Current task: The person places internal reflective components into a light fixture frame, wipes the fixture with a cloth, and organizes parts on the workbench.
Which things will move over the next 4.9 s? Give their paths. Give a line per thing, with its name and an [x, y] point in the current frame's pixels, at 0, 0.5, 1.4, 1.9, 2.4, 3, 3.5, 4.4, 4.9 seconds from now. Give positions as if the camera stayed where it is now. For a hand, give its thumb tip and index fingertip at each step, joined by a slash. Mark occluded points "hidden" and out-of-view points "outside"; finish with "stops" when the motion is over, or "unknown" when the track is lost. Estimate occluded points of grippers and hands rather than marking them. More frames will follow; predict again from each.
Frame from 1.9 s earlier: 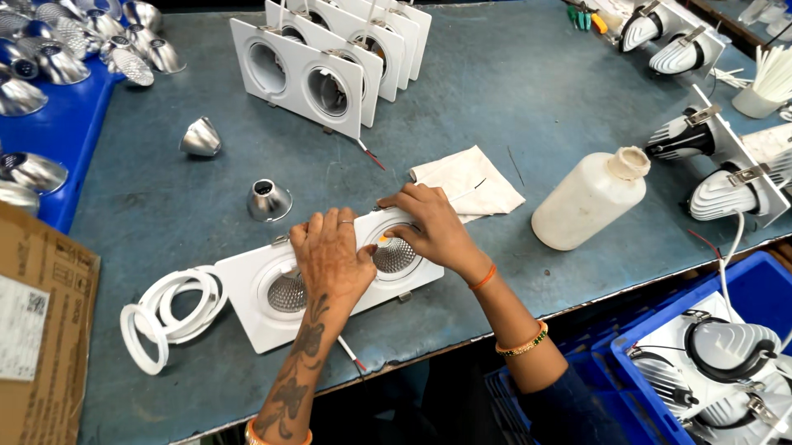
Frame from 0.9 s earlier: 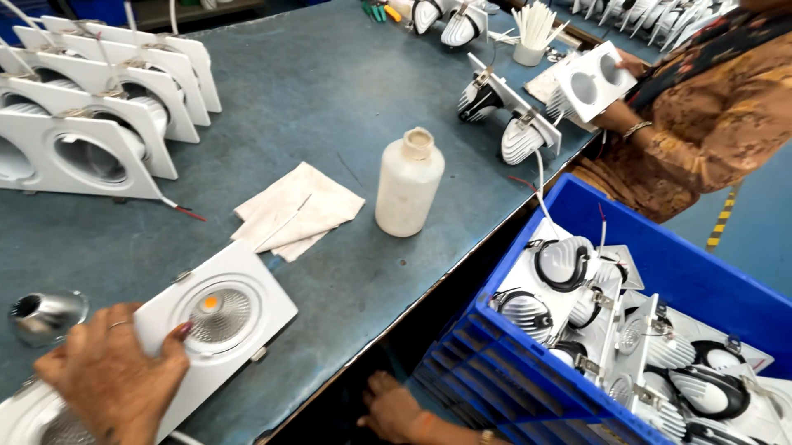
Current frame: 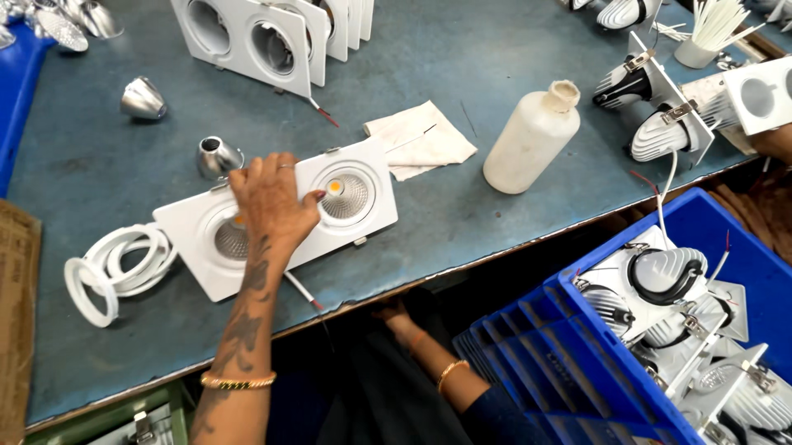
white twin downlight fixture with reflectors: [282, 219] [290, 215] [257, 224] [301, 213] [293, 214] [298, 212] [298, 208] [300, 211] [304, 211]
left hand: [321, 190]/[295, 164] [326, 193]/[301, 165] [292, 207]/[265, 179] [329, 192]/[309, 167] [323, 191]/[300, 164] [323, 187]/[303, 157] [343, 161]/[307, 165] [343, 164]/[309, 171] [341, 175]/[310, 166]
right hand: [364, 308]/[370, 286] [380, 301]/[388, 282] [338, 197]/[361, 168] [386, 194]/[394, 172] [375, 196]/[391, 179] [382, 190]/[391, 174] [386, 189]/[393, 178] [262, 331]/[230, 326] [387, 194]/[400, 172]

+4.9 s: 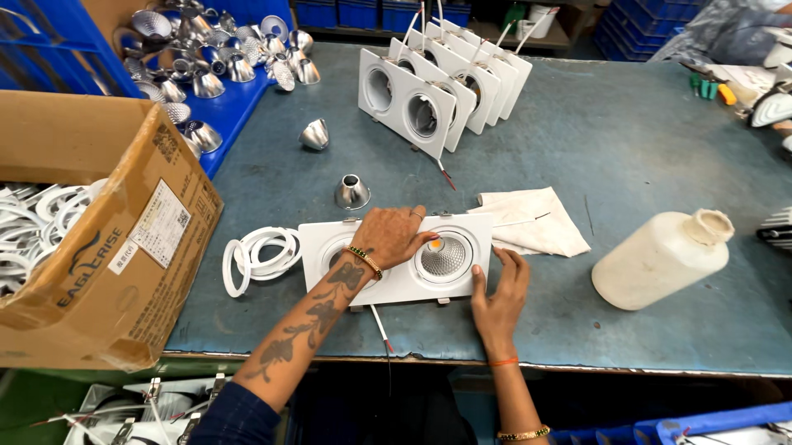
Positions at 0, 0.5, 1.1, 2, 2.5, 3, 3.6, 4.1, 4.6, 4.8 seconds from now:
white twin downlight fixture with reflectors: [395, 260] [396, 253] [386, 259] outside outside [124, 423] [135, 410] [158, 402] [135, 391] [135, 391]
left hand: [438, 237]/[412, 222] [426, 245]/[417, 212] [409, 245]/[397, 215] outside outside [90, 432]/[87, 438] [118, 410]/[100, 421] [147, 382]/[150, 397] [128, 376]/[115, 376] [307, 267]/[301, 258]
right hand: [476, 267]/[495, 250] [466, 266]/[480, 251] [488, 263]/[525, 247] [472, 276]/[495, 251] [469, 276]/[481, 253] [473, 276]/[484, 258] [468, 265]/[476, 252] [459, 274]/[466, 254] [446, 277]/[449, 260] [448, 276]/[451, 260]

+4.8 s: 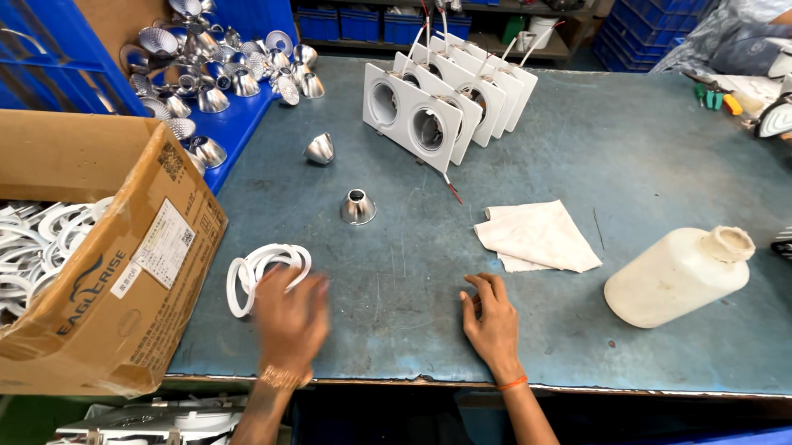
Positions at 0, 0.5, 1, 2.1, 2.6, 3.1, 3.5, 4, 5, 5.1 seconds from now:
white cloth: [537, 237] [537, 237] [537, 237] [528, 231] [387, 226] [407, 300] [359, 262] [492, 303] [474, 287] [472, 304]
silver reflector cone: [358, 206] [358, 195] [317, 194] [263, 208] stops
left hand: [322, 289]/[316, 281] [377, 210]/[368, 183] [324, 175]/[316, 186] [294, 222]/[269, 199] [319, 310]/[315, 298] [321, 315]/[307, 302] [306, 315]/[302, 299] [306, 313]/[303, 304] [302, 314]/[299, 313] [302, 316]/[297, 318]
right hand: [464, 295]/[466, 279] [469, 293]/[472, 278] [468, 293]/[471, 281] [493, 229]/[490, 212] [365, 230]/[363, 217] [419, 312]/[401, 328] [363, 275]/[339, 282] [498, 319]/[486, 333] [482, 316]/[459, 322] [481, 331]/[464, 343]

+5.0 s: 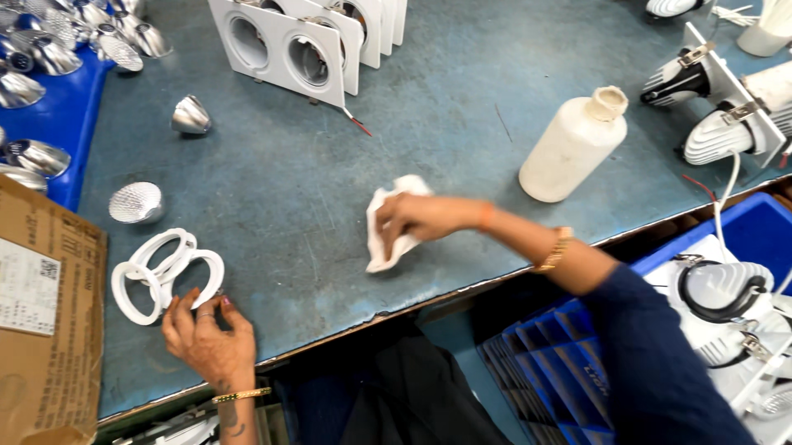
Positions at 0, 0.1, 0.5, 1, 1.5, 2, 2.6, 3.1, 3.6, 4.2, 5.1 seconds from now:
white twin downlight fixture with bare LEDs: [278, 49] [278, 49] [278, 49] [278, 49] [288, 54] [328, 174] [339, 249] [341, 264] [329, 239] [321, 240] [321, 240]
white cloth: [395, 222] [399, 239] [490, 156] [478, 207] [478, 207] [478, 207] [478, 207] [482, 212] [477, 222] [504, 297] [638, 98]
left hand: [228, 305]/[224, 305] [228, 307]/[224, 310] [222, 301]/[221, 313] [306, 267]/[315, 275] [316, 266]/[320, 288] [264, 276]/[210, 255] [275, 269]/[238, 259] [274, 279]/[235, 268] [264, 269]/[225, 264] [463, 239]/[450, 239] [477, 261]/[475, 262]
right hand: [410, 247]/[390, 259] [414, 261]/[401, 277] [503, 197]/[470, 196] [429, 178]/[408, 158] [330, 72]/[350, 57] [395, 159]/[390, 155] [413, 228]/[412, 209] [492, 182]/[497, 175] [455, 191]/[446, 180] [501, 248]/[498, 242] [638, 119]/[634, 88]

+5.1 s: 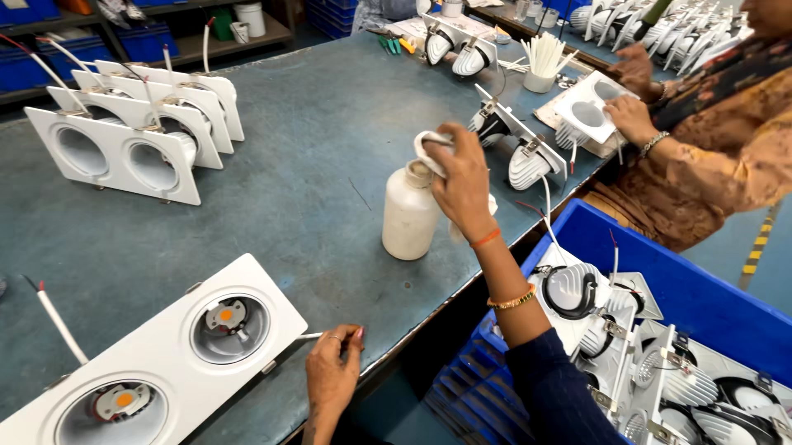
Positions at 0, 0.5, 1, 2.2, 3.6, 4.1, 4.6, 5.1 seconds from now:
white cloth: [436, 153] [432, 182] [420, 184] [430, 235] [436, 275] [380, 351] [367, 363] [366, 359]
white plastic bottle: [411, 211] [411, 211] [401, 220] [374, 262] [375, 256] stops
left hand: [359, 332]/[358, 332] [359, 332]/[359, 334] [357, 334]/[356, 336] [348, 341]/[347, 333] [337, 346]/[339, 338] [348, 332]/[347, 326] [338, 332]/[346, 341] [348, 353]/[325, 343]
right hand: [442, 169]/[428, 146] [429, 182]/[426, 167] [384, 226]/[411, 172] [390, 246]/[420, 216] [480, 231]/[446, 222] [404, 293]/[358, 299] [387, 335]/[359, 306] [373, 319]/[364, 310]

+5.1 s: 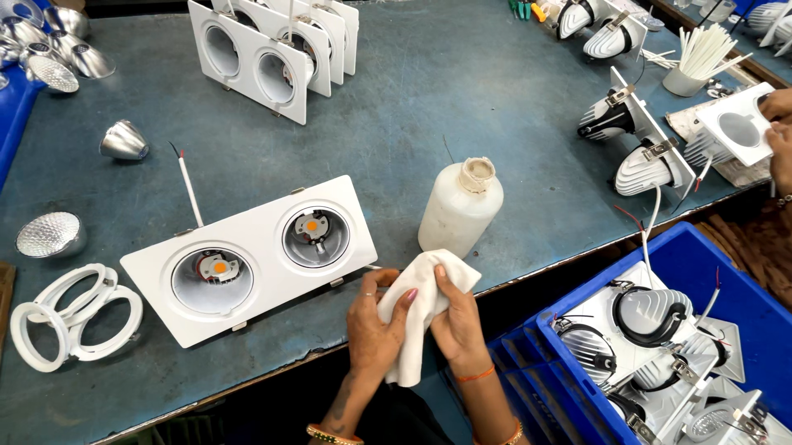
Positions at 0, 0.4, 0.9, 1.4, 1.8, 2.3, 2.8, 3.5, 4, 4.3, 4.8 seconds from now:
white twin downlight fixture with bare LEDs: [257, 260] [257, 260] [257, 260] [257, 260] [251, 271] [256, 271] [257, 278] stops
white cloth: [423, 303] [421, 301] [422, 300] [426, 281] [349, 269] [365, 258] [359, 268] [355, 276] [348, 283] stops
left hand: [413, 290]/[394, 274] [400, 291]/[390, 276] [409, 317]/[394, 286] [401, 330]/[410, 305] [308, 214]/[281, 218] [316, 223]/[292, 216] [318, 226]/[294, 220] stops
right hand: [441, 269]/[433, 259] [430, 285]/[424, 268] [421, 280]/[406, 273] [401, 275]/[404, 265] [328, 292]/[322, 262] [314, 305]/[334, 255] [297, 303]/[326, 249] [293, 301]/[322, 252] [284, 301]/[319, 243] [283, 299]/[318, 245] [289, 292]/[322, 245]

